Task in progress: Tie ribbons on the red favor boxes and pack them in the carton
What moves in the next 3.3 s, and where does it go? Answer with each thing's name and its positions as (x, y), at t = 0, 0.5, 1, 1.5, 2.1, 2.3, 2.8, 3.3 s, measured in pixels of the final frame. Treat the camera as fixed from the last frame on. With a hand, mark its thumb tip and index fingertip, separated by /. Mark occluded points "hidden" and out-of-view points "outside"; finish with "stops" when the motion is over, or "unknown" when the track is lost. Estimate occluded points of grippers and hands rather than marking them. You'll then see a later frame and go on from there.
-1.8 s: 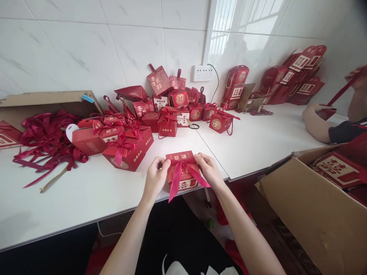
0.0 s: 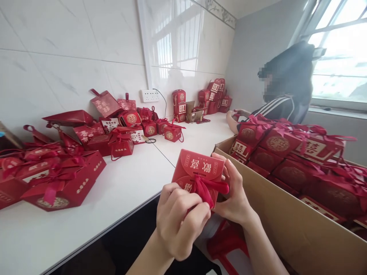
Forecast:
red favor box with cream double-happiness panel: (198, 179) (244, 158) (258, 155) (269, 157) (270, 161) (282, 162) (295, 167) (312, 173)
left hand: (203, 203)/(208, 208) (187, 155)/(186, 157) (221, 151)/(227, 141) (257, 214)/(260, 225) (254, 145)/(250, 145) (269, 166)/(273, 166) (291, 183)/(298, 181) (310, 192)/(318, 190)
right hand: (201, 200)/(226, 162) (265, 162)/(248, 155) (281, 158)/(252, 156) (286, 163)/(277, 155) (276, 180)/(289, 153) (281, 183)/(303, 156) (295, 191)/(329, 164) (311, 199)/(354, 172)

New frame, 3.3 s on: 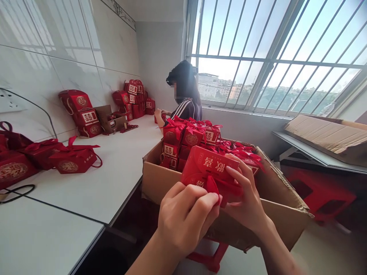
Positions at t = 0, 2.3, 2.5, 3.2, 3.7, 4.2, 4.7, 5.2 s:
left hand: (214, 199)/(217, 198) outside outside outside unknown
right hand: (217, 190)/(228, 168) outside unknown

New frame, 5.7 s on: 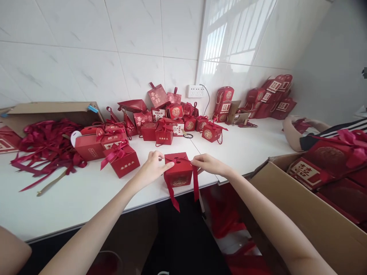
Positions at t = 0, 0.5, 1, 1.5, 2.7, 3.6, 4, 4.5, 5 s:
left hand: (173, 163)/(164, 162) (169, 164)/(163, 171) (168, 166)/(160, 174) (168, 167)/(158, 175) (172, 158)/(166, 166) (167, 160)/(161, 164) (175, 152)/(178, 158) (174, 163)/(173, 165) (174, 160)/(177, 169)
right hand: (188, 163)/(193, 170) (186, 160)/(194, 167) (186, 166)/(192, 171) (190, 166)/(198, 170) (179, 155)/(180, 161) (177, 159)/(175, 159) (177, 161)/(176, 159) (178, 160)/(182, 161) (180, 160)/(181, 161)

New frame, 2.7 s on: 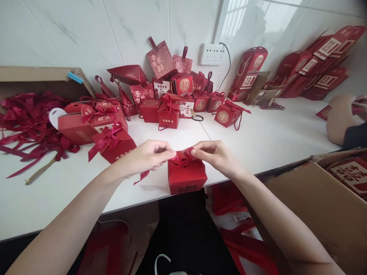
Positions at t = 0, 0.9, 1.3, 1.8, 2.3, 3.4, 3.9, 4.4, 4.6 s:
small red favor box with gold emblem: (186, 173) (188, 179) (187, 180) (186, 178) (186, 179) (186, 180) (188, 178) stops
left hand: (178, 154)/(171, 163) (171, 157)/(164, 160) (182, 147)/(186, 155) (181, 158)/(179, 160) (181, 155)/(184, 166) (181, 153)/(185, 165) (183, 154)/(186, 164) (173, 165)/(174, 172) (175, 167)/(174, 174)
right hand: (189, 151)/(189, 158) (185, 154)/(182, 153) (184, 157)/(184, 154) (186, 155)/(191, 156) (188, 156)/(190, 158) (189, 163)/(188, 164) (194, 161)/(194, 166) (210, 167)/(201, 168) (207, 163)/(212, 174)

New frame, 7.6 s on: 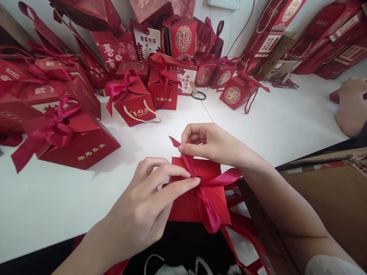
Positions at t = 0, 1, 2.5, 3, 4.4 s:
small red favor box with gold emblem: (198, 191) (204, 190) (205, 185) (204, 191) (160, 210)
left hand: (168, 187)/(200, 181) (195, 184)/(212, 178) (194, 181)/(202, 160) (191, 187)/(197, 156) (128, 206)/(119, 227)
right hand: (176, 150)/(182, 150) (202, 143)/(204, 141) (219, 182)/(231, 195) (217, 170)/(223, 179) (187, 194)/(199, 203)

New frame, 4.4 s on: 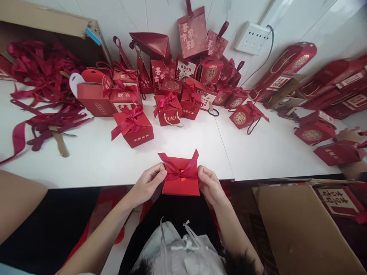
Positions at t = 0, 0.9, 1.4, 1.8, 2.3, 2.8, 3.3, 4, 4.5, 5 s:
small red favor box with gold emblem: (181, 176) (171, 157) (174, 156) (176, 157) (179, 159) (112, 175) (74, 147) (49, 149) stops
small red favor box with gold emblem: (135, 127) (135, 127) (135, 127) (135, 127) (135, 127) (135, 127) (129, 134) (154, 162) (161, 162) (162, 159)
left hand: (166, 169)/(157, 181) (148, 153)/(147, 146) (169, 154)/(162, 135) (173, 161)/(161, 134) (173, 166)/(164, 136) (114, 184)/(88, 153) (102, 150)/(36, 148) (137, 158)/(135, 170) (146, 163)/(143, 170) (114, 154)/(113, 161)
right hand: (198, 171)/(202, 181) (208, 174)/(204, 186) (188, 156)/(190, 152) (190, 160)/(195, 170) (183, 177)/(190, 140) (159, 146)/(163, 123) (127, 148)/(133, 115) (166, 165)/(176, 181) (173, 157)/(174, 170) (208, 142)/(206, 152)

